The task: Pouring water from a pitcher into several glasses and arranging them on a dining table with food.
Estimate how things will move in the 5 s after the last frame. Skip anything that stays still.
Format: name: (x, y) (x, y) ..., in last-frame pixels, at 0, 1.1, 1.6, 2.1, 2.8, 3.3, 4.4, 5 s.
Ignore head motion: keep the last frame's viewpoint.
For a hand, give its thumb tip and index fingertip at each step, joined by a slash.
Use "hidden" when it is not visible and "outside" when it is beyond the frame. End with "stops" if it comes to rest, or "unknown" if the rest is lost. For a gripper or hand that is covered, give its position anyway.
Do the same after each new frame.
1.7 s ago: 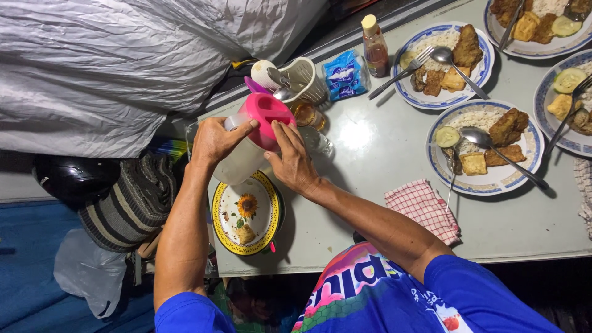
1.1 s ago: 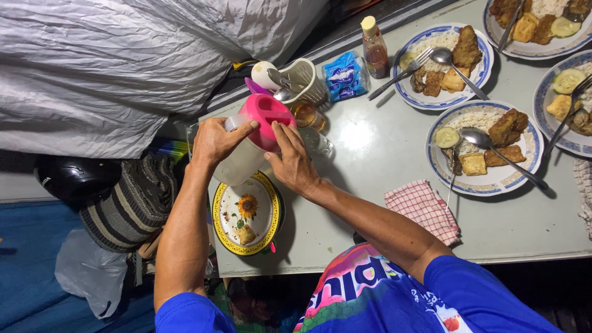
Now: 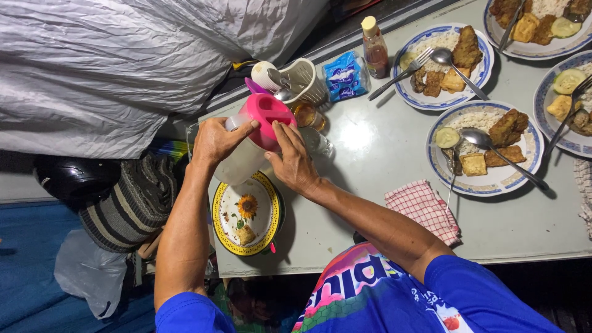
translucent pitcher with pink lid: (253, 139) (246, 130) (257, 173) (274, 199) (297, 226) (305, 230) (296, 226) (284, 222)
left hand: (255, 125)/(239, 134) (230, 130)/(229, 134) (245, 187)/(251, 188) (278, 217)/(285, 222) (299, 239)/(302, 230) (317, 244)/(321, 241) (304, 240)/(306, 232) (288, 238)/(292, 235)
right hand: (267, 155)/(277, 122) (256, 150)/(253, 115) (263, 195)/(245, 172) (278, 224)/(263, 208) (300, 256)/(283, 242) (309, 263)/(294, 252) (303, 261)/(282, 244) (298, 251)/(275, 240)

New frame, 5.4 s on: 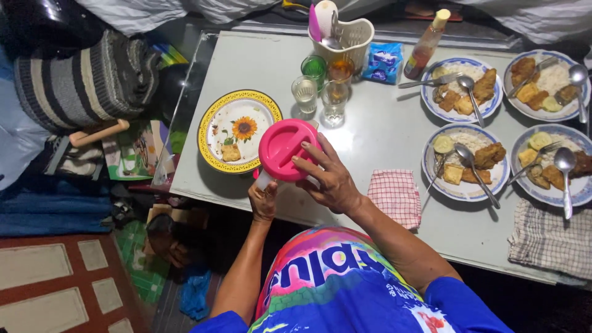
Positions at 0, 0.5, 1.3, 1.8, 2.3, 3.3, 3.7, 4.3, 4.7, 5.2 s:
translucent pitcher with pink lid: (290, 155) (290, 158) (309, 158) (313, 117) (313, 100) (314, 93) stops
left hand: (275, 183)/(275, 180) (273, 182)/(274, 177) (285, 152)/(275, 161) (294, 102)/(277, 101) (300, 82)/(284, 79) (313, 76)/(289, 73) (315, 77)/(286, 75) (320, 76)/(293, 74) (320, 77)/(290, 75) (326, 78)/(298, 76)
right hand: (298, 187)/(293, 161) (302, 187)/(298, 158) (325, 174)/(335, 138) (324, 140)/(342, 107) (316, 127)/(339, 94) (313, 119)/(340, 89) stops

